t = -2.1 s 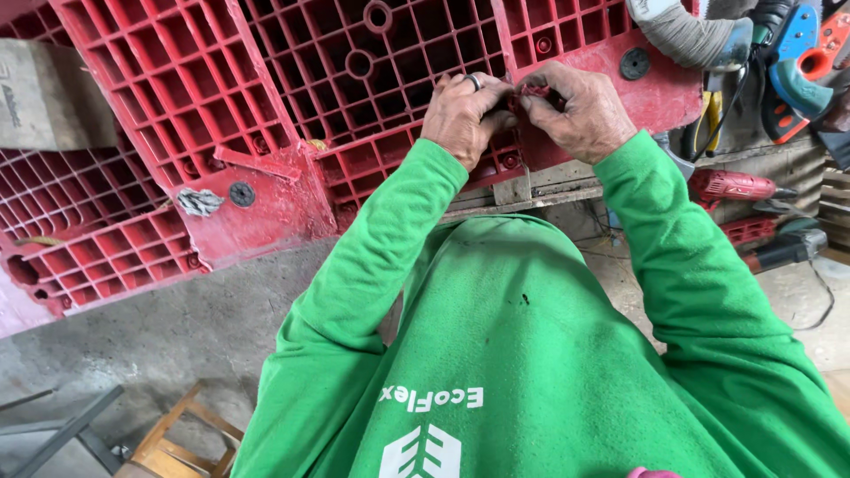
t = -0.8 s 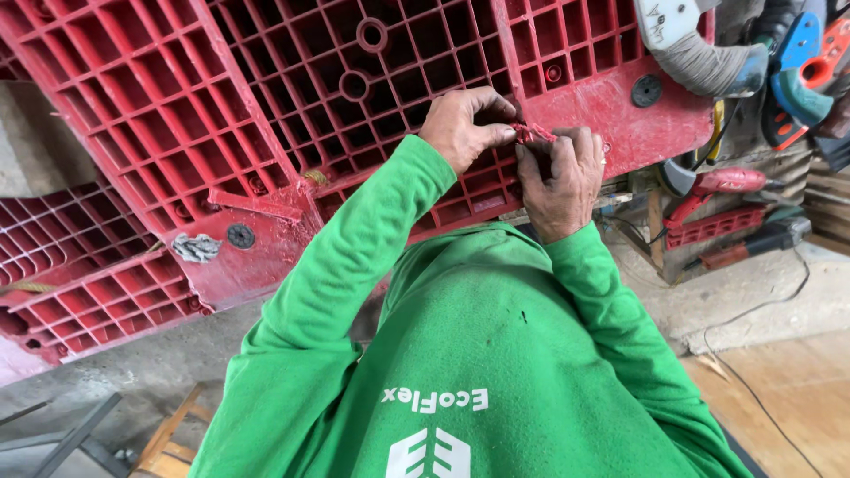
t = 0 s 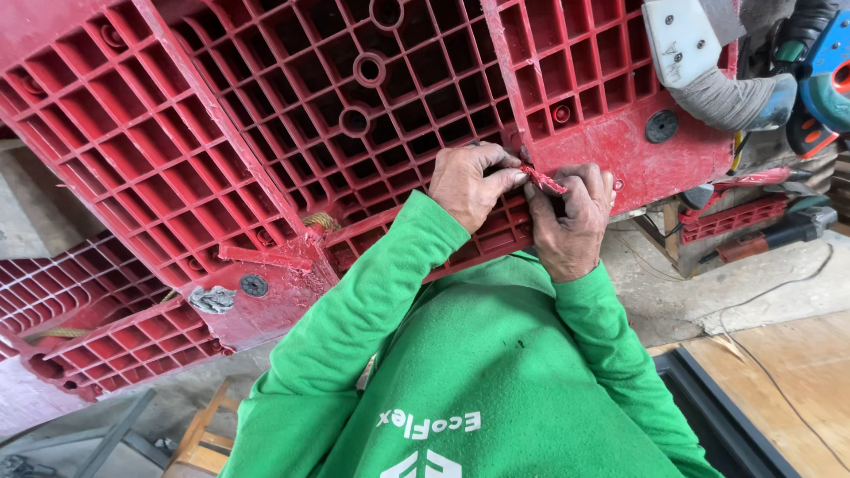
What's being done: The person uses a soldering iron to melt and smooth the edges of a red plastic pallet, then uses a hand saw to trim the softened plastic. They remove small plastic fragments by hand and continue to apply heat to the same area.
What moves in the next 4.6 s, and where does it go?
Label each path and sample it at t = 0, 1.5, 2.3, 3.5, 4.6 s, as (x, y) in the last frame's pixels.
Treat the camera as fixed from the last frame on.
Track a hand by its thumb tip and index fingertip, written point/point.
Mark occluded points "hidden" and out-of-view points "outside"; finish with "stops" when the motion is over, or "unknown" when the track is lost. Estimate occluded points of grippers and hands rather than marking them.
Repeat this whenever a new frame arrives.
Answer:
green-handled soldering iron: (798, 40) outside (530, 332) (550, 319) (534, 303)
small red plastic strip: (542, 179) (505, 253) (487, 204) (493, 201) (483, 195)
left hand: (523, 172)/(519, 161) (642, 292)/(653, 279) (472, 221)/(463, 211) (492, 218)/(510, 207) (468, 200)/(504, 191)
right hand: (530, 179)/(549, 180) (813, 130)/(813, 120) (542, 371)/(561, 336) (554, 354)/(568, 314) (543, 347)/(550, 303)

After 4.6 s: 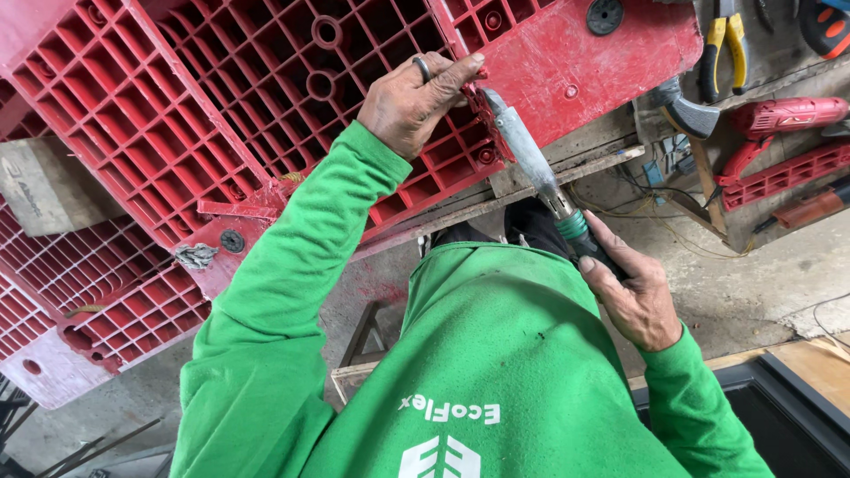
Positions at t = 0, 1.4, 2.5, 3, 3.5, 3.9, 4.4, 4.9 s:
green-handled soldering iron: (552, 194) (506, 175) (494, 178) (493, 178) (494, 194) (492, 192) (489, 196) (484, 196)
small red plastic strip: (478, 96) (459, 52) (457, 59) (457, 58) (458, 61) stops
left hand: (458, 97)/(485, 61) (444, 36)/(482, 14) (431, 36)/(474, 14) (430, 36)/(472, 13) (428, 36)/(473, 11) (431, 44)/(476, 18) (430, 45)/(475, 17) (421, 52)/(473, 22)
right hand: (583, 262)/(585, 214) (515, 245)/(533, 199) (501, 251)/(521, 204) (500, 251)/(521, 204) (503, 269)/(522, 227) (497, 261)/(518, 218) stops

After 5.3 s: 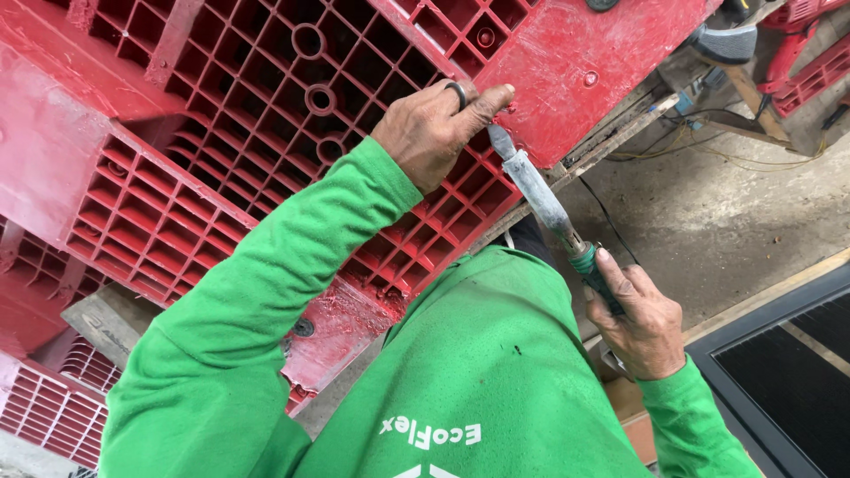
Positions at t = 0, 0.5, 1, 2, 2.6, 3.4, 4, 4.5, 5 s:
green-handled soldering iron: (563, 231) (564, 228) (547, 227) (550, 237) (546, 240) (554, 241) (552, 245) (549, 243) (546, 240)
left hand: (464, 118)/(510, 83) (469, 120)/(506, 91) (473, 114)/(507, 94) (470, 109)/(513, 86) (472, 113)/(517, 76) (479, 119)/(486, 104) (475, 123)/(484, 113) (485, 137)/(490, 110) (485, 142)/(488, 113)
right hand: (591, 291)/(602, 249) (589, 287)/(601, 239) (566, 293)/(581, 249) (566, 298)/(585, 258) (570, 303)/(582, 263) (574, 305)/(589, 266) (572, 302)/(585, 266) (571, 303)/(585, 266) (568, 300)/(581, 261)

